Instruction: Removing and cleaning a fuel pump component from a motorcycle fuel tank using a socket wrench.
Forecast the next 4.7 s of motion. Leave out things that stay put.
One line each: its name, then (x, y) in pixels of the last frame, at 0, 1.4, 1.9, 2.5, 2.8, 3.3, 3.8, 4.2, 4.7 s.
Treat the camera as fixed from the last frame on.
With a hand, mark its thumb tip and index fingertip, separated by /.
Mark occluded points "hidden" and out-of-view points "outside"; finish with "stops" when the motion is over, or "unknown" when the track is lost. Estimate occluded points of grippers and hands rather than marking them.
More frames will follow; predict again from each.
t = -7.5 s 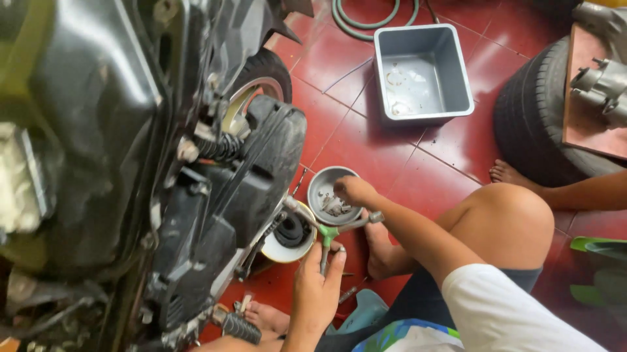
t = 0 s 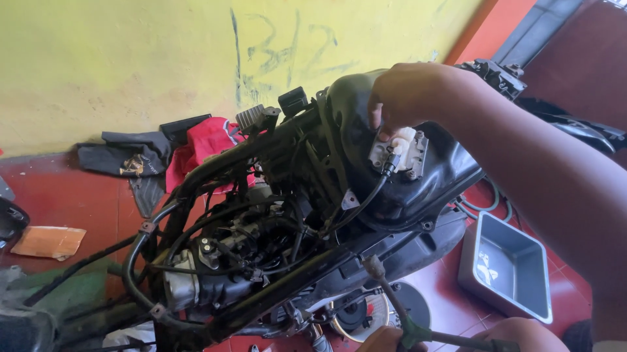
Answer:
Y-shaped socket wrench with green hub: hidden (400, 323) (406, 322) (552, 301) (626, 307) outside (611, 283) (580, 279) (499, 275)
right hand: (385, 139)/(374, 130) (381, 146)/(366, 135) outside/(448, 297) (559, 300)/(508, 282) outside/(589, 291) outside/(615, 291) outside/(602, 294) (592, 280)/(552, 262) (501, 263)/(480, 276)

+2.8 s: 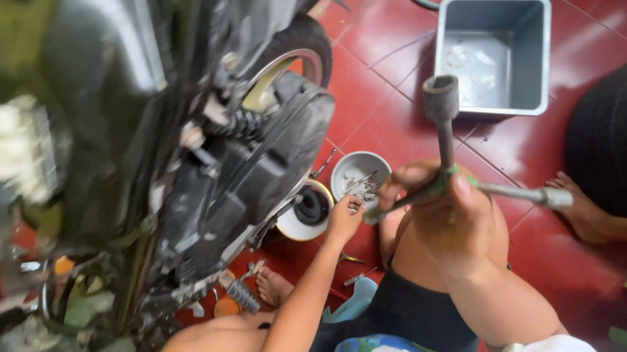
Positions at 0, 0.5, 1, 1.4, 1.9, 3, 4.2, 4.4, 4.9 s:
Y-shaped socket wrench with green hub: (448, 180) (467, 136) (454, 132) (403, 150) (337, 170) outside outside outside outside
left hand: (363, 207)/(360, 205) (355, 172)/(356, 172) (369, 162)/(366, 156) (377, 206)/(384, 188) outside outside outside outside (12, 210)/(5, 239)
right hand: (457, 182)/(401, 173) (489, 150)/(430, 162) (488, 150)/(427, 165) (407, 153)/(379, 132) (328, 157)/(325, 174) outside outside outside outside

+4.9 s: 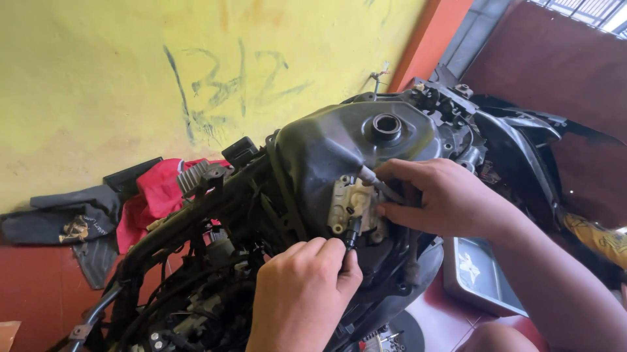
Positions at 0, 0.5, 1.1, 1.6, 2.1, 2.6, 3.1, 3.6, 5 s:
Y-shaped socket wrench with green hub: (404, 205) (427, 210) (400, 213) (394, 246) (477, 193) (454, 229) (425, 211) (420, 213) (398, 214)
left hand: (348, 254)/(331, 274) (352, 251)/(329, 265) (357, 258)/(333, 268) (373, 325)/(359, 230) (387, 294)/(370, 226) (465, 323)/(458, 288) (415, 292)/(410, 266) (415, 296)/(430, 268) (359, 246)/(352, 195)
right hand: (380, 210)/(373, 183) (406, 199)/(400, 199) (369, 227)/(412, 216) (366, 277)/(386, 244) (456, 182)/(455, 180) (422, 195)/(435, 250) (402, 168)/(421, 234) (399, 167)/(405, 226) (411, 227)/(375, 222)

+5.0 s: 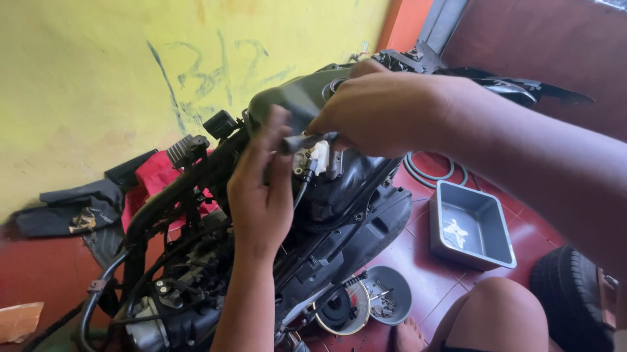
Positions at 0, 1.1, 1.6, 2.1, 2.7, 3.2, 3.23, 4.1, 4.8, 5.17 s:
Y-shaped socket wrench with green hub: (323, 135) (330, 137) (337, 137) (311, 121) (328, 136) (325, 126) (325, 128) (319, 127) (312, 145) (318, 137)
left hand: (286, 153)/(276, 113) (284, 88)/(298, 76) (378, 184)/(367, 169) (313, 165)/(313, 150) (341, 146)/(326, 149) (331, 155)/(336, 153) (333, 155)/(336, 153) (296, 146)/(296, 158) (325, 185)/(321, 179) (322, 178)/(307, 164)
right hand: (342, 151)/(317, 152) (350, 168)/(354, 111) (307, 84)/(295, 60) (332, 179)/(293, 174) (347, 108)/(351, 111) (348, 129)/(320, 122) (346, 130)/(321, 124) (290, 159)/(312, 139) (322, 138)/(302, 131) (332, 175)/(312, 139)

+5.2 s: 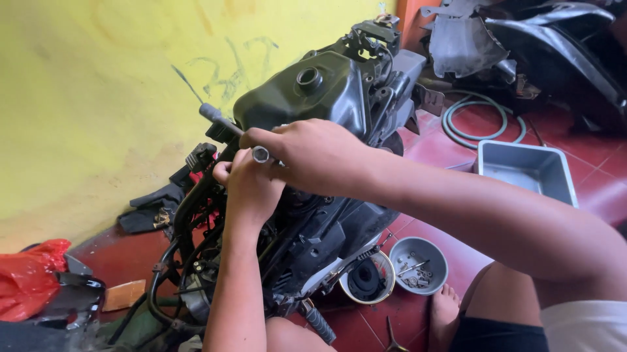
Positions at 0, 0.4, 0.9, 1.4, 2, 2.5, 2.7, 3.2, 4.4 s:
Y-shaped socket wrench with green hub: (250, 140) (318, 101) (383, 152) (363, 176) (354, 182) (355, 180) (366, 175) (324, 84) (314, 68)
left hand: (291, 167)/(278, 156) (300, 170)/(292, 152) (299, 172)/(299, 149) (302, 167)/(300, 154) (302, 168)/(300, 157) (300, 166)/(301, 156) (298, 168)/(299, 156) stops
right hand: (268, 168)/(246, 142) (330, 114)/(323, 98) (396, 151)/(388, 145) (373, 166)/(362, 166) (368, 173)/(357, 173) (369, 173)/(360, 173) (379, 168)/(370, 164) (319, 94)/(335, 96) (319, 86)/(299, 73)

